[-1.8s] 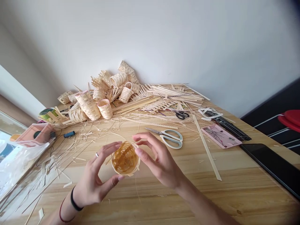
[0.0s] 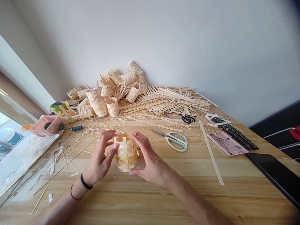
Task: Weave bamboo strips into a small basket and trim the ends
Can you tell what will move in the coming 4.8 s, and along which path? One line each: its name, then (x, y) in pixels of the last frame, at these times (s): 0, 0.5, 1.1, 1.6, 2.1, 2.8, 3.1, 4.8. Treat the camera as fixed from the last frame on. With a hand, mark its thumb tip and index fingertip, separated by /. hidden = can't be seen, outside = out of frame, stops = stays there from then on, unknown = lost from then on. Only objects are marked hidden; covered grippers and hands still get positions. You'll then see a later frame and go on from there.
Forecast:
small unfinished woven bamboo basket: (126, 153) (128, 152) (128, 153) (126, 148) (127, 149) (129, 148) (129, 150) (121, 143)
left hand: (116, 145)/(117, 134) (128, 169)/(131, 140) (127, 170)/(128, 139) (128, 176)/(117, 132) (124, 152)/(122, 133) (128, 167)/(128, 142) (129, 166)/(129, 146) (125, 156)/(122, 139)
right hand: (129, 173)/(131, 134) (130, 174)/(134, 131) (130, 176)/(133, 132) (130, 179)/(138, 128) (131, 167)/(135, 131) (130, 164)/(135, 130) (129, 169)/(131, 136) (175, 139)/(174, 126)

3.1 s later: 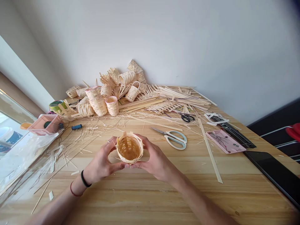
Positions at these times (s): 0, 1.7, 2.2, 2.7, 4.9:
small unfinished woven bamboo basket: (129, 148) (121, 142) (124, 142) (124, 143) (123, 148)
black smartphone: (275, 172) (275, 172) (276, 174) (274, 163) hidden
left hand: (129, 164)/(128, 145) (125, 155)/(122, 137) (125, 155)/(121, 137) (126, 154)/(123, 138) (126, 156)/(124, 137)
right hand: (129, 167)/(131, 134) (175, 137)/(174, 124) (258, 167)/(280, 158) (249, 156)/(253, 147) unknown

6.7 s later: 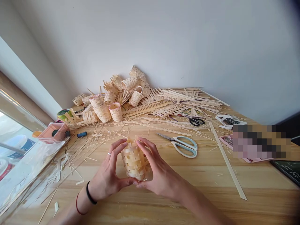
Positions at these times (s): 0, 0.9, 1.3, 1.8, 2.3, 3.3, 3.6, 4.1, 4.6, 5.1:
small unfinished woven bamboo basket: (135, 161) (135, 166) (135, 167) (135, 167) (134, 164) (139, 160) (137, 160) (132, 153) (135, 154) (134, 157)
left hand: (138, 180)/(128, 144) (133, 190)/(134, 149) (133, 190)/(134, 149) (135, 191)/(135, 149) (137, 189)/(131, 145) (137, 183)/(129, 143) (135, 179)/(131, 144) (130, 171)/(120, 139) (132, 177)/(122, 140) (132, 180)/(124, 140)
right hand: (135, 183)/(137, 141) (146, 154)/(144, 154) (145, 154)/(146, 152) (146, 154)/(144, 154) (149, 150)/(143, 146) (142, 154)/(140, 146) (143, 154)/(139, 143) (140, 184)/(142, 134) (138, 183)/(142, 134) (137, 184)/(140, 135)

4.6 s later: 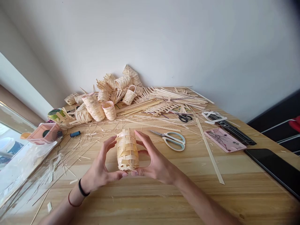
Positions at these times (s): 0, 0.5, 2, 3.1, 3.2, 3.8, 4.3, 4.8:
small unfinished woven bamboo basket: (127, 150) (127, 153) (127, 156) (130, 152) (129, 153) (129, 154) (125, 147) (122, 153)
left hand: (125, 172)/(116, 137) (125, 175)/(117, 137) (126, 178)/(118, 136) (129, 168)/(127, 150) (129, 169)/(127, 151) (128, 170)/(127, 158) (124, 161)/(120, 146) (128, 169)/(122, 145)
right hand: (131, 177)/(134, 131) (130, 178)/(132, 132) (132, 182)/(132, 132) (130, 172)/(129, 136) (130, 173)/(129, 137) (128, 171)/(127, 141) (135, 151)/(133, 142) (130, 156)/(131, 153)

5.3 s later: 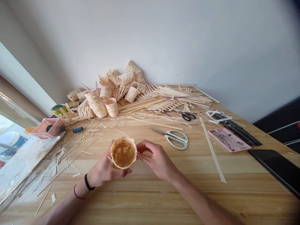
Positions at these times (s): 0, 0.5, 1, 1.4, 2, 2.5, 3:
small unfinished woven bamboo basket: (124, 153) (124, 153) (124, 153) (124, 153) (124, 152) (119, 148) (120, 150)
left hand: (131, 171)/(129, 150) (131, 170)/(129, 146) (131, 166)/(127, 147) (132, 168)/(128, 145) (132, 167)/(130, 144) (121, 150)/(127, 142) (117, 150)/(128, 141)
right hand: (132, 153)/(133, 152) (132, 151)/(135, 153) (134, 152)/(137, 156) (134, 153)/(137, 156) (133, 152)/(135, 155) (132, 158)/(130, 142) (132, 157)/(129, 144)

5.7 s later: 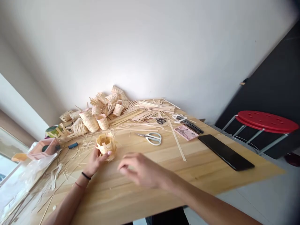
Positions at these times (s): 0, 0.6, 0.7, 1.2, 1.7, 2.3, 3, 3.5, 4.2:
small unfinished woven bamboo basket: (106, 146) (107, 141) (110, 144) (109, 143) (105, 145) (112, 143) (116, 144) stops
white-handled scissors: (151, 137) (148, 138) (148, 139) (142, 139) (138, 148) (138, 148) (140, 145) (140, 144) (141, 141)
left hand: (111, 150)/(109, 141) (106, 140)/(108, 135) (108, 141)/(111, 136) (106, 142)/(106, 136) (95, 139)/(103, 136) (107, 142)/(108, 136) (108, 140)/(117, 141) (109, 139)/(118, 142) (107, 139)/(114, 141)
right hand: (119, 172)/(118, 173) (152, 139)/(145, 135) (152, 139)/(147, 136) (140, 143)/(140, 137) (138, 151)/(134, 145) (143, 150)/(135, 142) (142, 146)/(136, 140) (143, 145)/(137, 140) (141, 143)/(138, 138)

